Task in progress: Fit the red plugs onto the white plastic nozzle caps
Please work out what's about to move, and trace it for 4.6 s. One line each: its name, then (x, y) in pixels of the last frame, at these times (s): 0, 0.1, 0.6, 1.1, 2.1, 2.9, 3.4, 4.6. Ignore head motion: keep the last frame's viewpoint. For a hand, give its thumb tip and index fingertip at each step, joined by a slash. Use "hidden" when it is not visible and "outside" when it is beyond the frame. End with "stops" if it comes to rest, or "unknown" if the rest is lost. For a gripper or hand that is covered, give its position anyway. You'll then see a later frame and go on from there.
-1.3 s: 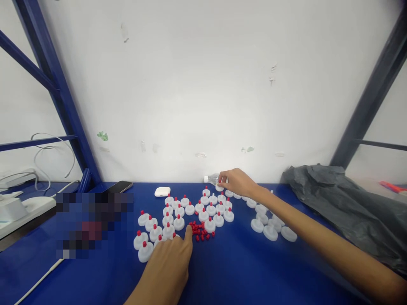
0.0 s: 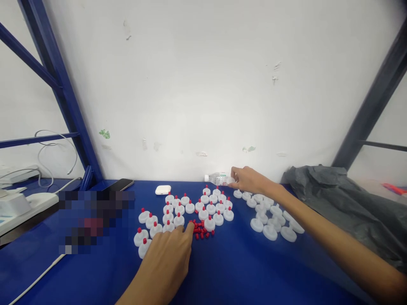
white nozzle cap: (229, 180) (228, 179) (226, 206) (227, 214) (230, 212) (227, 212) (181, 183) hidden
small red plug: hidden hidden (212, 193) (214, 211) (217, 209) hidden hidden hidden
left hand: (180, 239)/(188, 236) (182, 234)/(188, 235) (213, 194)/(211, 198) (216, 210)/(215, 211) (215, 210)/(219, 211) (214, 209)/(214, 222) (176, 184)/(178, 184) (182, 185)/(181, 175)
right hand: (229, 185)/(231, 180) (229, 184)/(230, 177) (224, 212)/(227, 203) (221, 221)/(225, 212) (225, 221)/(224, 207) (222, 225)/(222, 207) (227, 214)/(219, 210) (241, 191)/(236, 186)

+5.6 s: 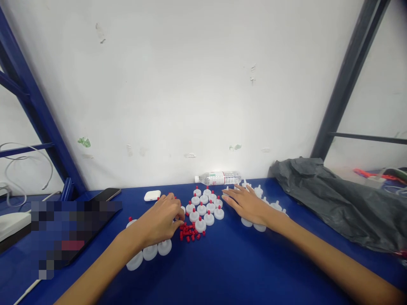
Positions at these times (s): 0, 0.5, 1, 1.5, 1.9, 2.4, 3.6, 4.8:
white nozzle cap: (227, 193) (227, 194) (217, 206) (210, 217) (210, 217) (214, 212) (207, 231) (226, 199)
small red plug: hidden hidden (193, 207) (198, 208) (202, 209) (208, 211) hidden (227, 194)
left hand: (181, 220)/(183, 227) (181, 220)/(183, 227) (192, 207)/(194, 206) (199, 215)/(206, 217) (194, 214)/(208, 213) (199, 215)/(209, 212) (218, 248)/(217, 241) (185, 219)/(185, 226)
right hand: (224, 199)/(222, 192) (224, 201)/(222, 194) (217, 211)/(213, 208) (211, 226)/(214, 227) (211, 225)/(214, 225) (216, 220)/(216, 220) (218, 246)/(210, 250) (234, 184)/(243, 200)

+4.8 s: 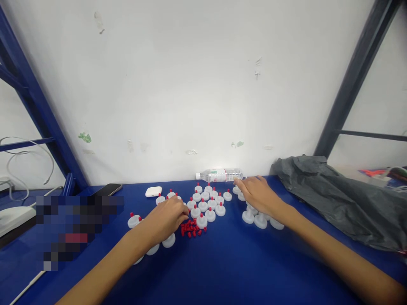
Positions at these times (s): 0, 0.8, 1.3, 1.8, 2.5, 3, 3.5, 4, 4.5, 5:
white nozzle cap: (237, 190) (224, 197) (215, 208) (214, 210) (216, 216) (209, 230) (230, 196) (229, 208) stops
white nozzle cap: (242, 197) (242, 197) (242, 197) (242, 197) (242, 197) (242, 197) (242, 197) (242, 197) (240, 194) (214, 195)
small red plug: hidden hidden (205, 207) (207, 208) hidden hidden hidden (230, 201) (230, 201) hidden
left hand: (186, 216)/(186, 222) (182, 213)/(185, 218) (199, 212)/(206, 211) (193, 210)/(208, 210) (214, 220)/(215, 203) (221, 242)/(224, 234) (187, 206)/(184, 216) (184, 218)/(182, 225) (182, 216)/(183, 221) (197, 210)/(199, 210)
right hand: (236, 181)/(244, 197) (222, 201)/(218, 198) (218, 216)/(211, 217) (217, 216)/(213, 219) (221, 225)/(216, 230) (218, 241)/(216, 251) (231, 191)/(227, 196) (234, 186)/(234, 190) (241, 189)/(235, 189) (223, 201)/(214, 188)

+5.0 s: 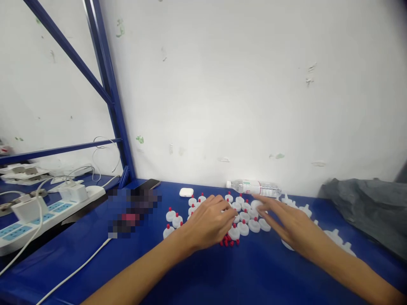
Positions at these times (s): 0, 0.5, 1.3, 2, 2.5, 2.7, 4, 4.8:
white nozzle cap: (257, 206) (257, 228) (259, 223) (249, 239) (258, 246) (259, 242) stops
white nozzle cap: (279, 201) (279, 201) (279, 201) (279, 201) (279, 201) (279, 201) (275, 198) (249, 224)
small red plug: hidden (247, 221) hidden hidden (255, 237) (255, 236) (258, 234) (258, 234)
left hand: (234, 217)/(235, 218) (240, 226)/(246, 224) (253, 238)/(249, 218) (272, 270)/(270, 253) (227, 216)/(223, 223) (223, 219)/(221, 225) (220, 214)/(221, 218) (244, 219)/(247, 222)
right hand: (263, 214)/(253, 198) (253, 236)/(255, 224) (258, 234)/(251, 225) (261, 249)/(249, 249) (254, 239)/(255, 239) (254, 230)/(250, 227) (274, 200)/(269, 198) (255, 236)/(246, 233)

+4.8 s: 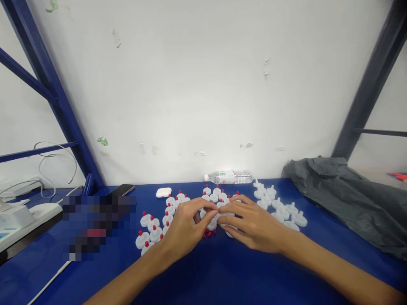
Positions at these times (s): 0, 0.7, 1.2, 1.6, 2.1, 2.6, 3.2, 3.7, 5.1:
white nozzle cap: (222, 215) (224, 213) (222, 224) (221, 226) (217, 218) (238, 189) (235, 192) stops
white nozzle cap: hidden hidden hidden hidden hidden hidden hidden (254, 184) (246, 183)
small red plug: (217, 211) hidden hidden hidden (214, 216) (226, 200) (235, 188) stops
left hand: (215, 211)/(219, 213) (219, 213)/(220, 203) (231, 238)/(239, 229) (234, 244)/(236, 236) (229, 226)/(232, 224) (194, 211)/(192, 220) (193, 220)/(191, 224) (199, 219)/(197, 224) (200, 204)/(205, 207)
right hand: (227, 225)/(219, 224) (234, 221)/(221, 222) (233, 234)/(219, 236) (230, 237)/(221, 240) (231, 235)/(217, 232) (242, 188)/(235, 188) (254, 181)/(255, 188) (253, 184)/(252, 190) (245, 182)/(238, 173)

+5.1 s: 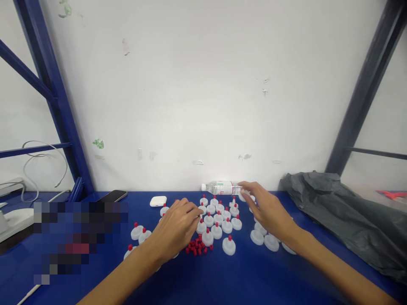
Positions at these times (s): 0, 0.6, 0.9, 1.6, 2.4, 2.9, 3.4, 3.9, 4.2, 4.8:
white nozzle cap: (245, 196) (230, 223) (229, 231) (225, 244) hidden hidden hidden hidden hidden hidden
white nozzle cap: hidden (251, 197) (251, 197) (251, 197) (251, 197) (250, 197) (250, 197) (246, 194) (234, 223) (224, 232)
small red plug: (200, 216) (217, 223) (220, 228) hidden hidden hidden hidden hidden hidden hidden
left hand: (198, 217)/(203, 219) (213, 224)/(220, 225) (218, 229)/(223, 230) (233, 269)/(232, 243) (192, 207)/(196, 214) (189, 218)/(192, 228) (185, 224)/(188, 232) (197, 229)/(200, 235) (200, 232)/(202, 237) (199, 228)/(201, 232)
right hand: (245, 195)/(237, 185) (224, 237)/(222, 220) (223, 245)/(223, 227) (232, 255)/(224, 254) (247, 194)/(241, 193) (250, 196)/(245, 195) (249, 198)/(246, 197) (244, 197)/(241, 194) (230, 223)/(222, 221) (224, 240)/(220, 240)

